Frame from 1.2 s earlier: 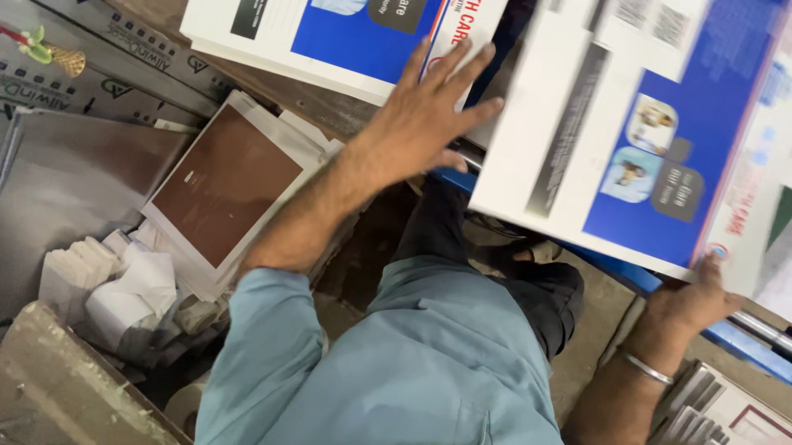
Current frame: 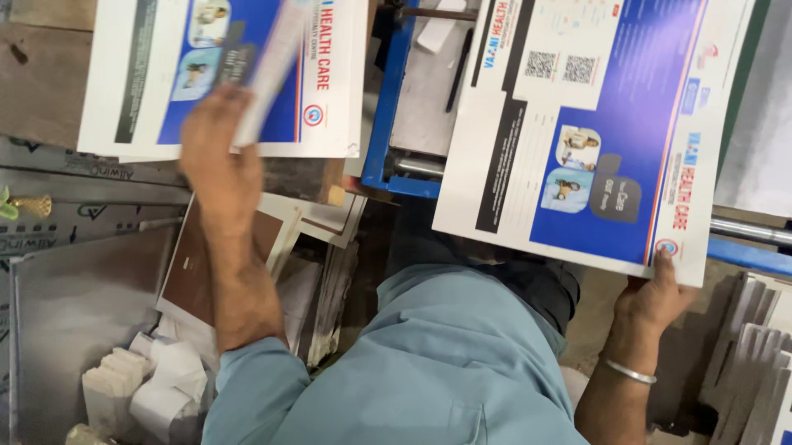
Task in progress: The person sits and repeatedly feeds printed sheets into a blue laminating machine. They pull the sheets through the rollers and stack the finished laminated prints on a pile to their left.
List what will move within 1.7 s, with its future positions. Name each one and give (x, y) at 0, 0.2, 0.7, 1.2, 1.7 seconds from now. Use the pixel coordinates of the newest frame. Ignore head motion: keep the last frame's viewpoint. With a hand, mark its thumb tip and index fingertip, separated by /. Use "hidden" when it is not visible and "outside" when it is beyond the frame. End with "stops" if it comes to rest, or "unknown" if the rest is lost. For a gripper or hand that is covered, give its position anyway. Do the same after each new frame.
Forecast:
blue and white printed sheet: (604, 99) (607, 90) (627, 20) outside outside
blue and white printed sheet: (204, 56) (222, 49) outside outside outside
left hand: (247, 133)/(246, 88) (289, 133)/(288, 88) (306, 136)/(285, 88) (310, 130)/(284, 91) (260, 132)/(241, 85)
right hand: (663, 248)/(677, 232) (672, 228)/(686, 213) (669, 185)/(673, 174) (616, 181)/(604, 194) outside

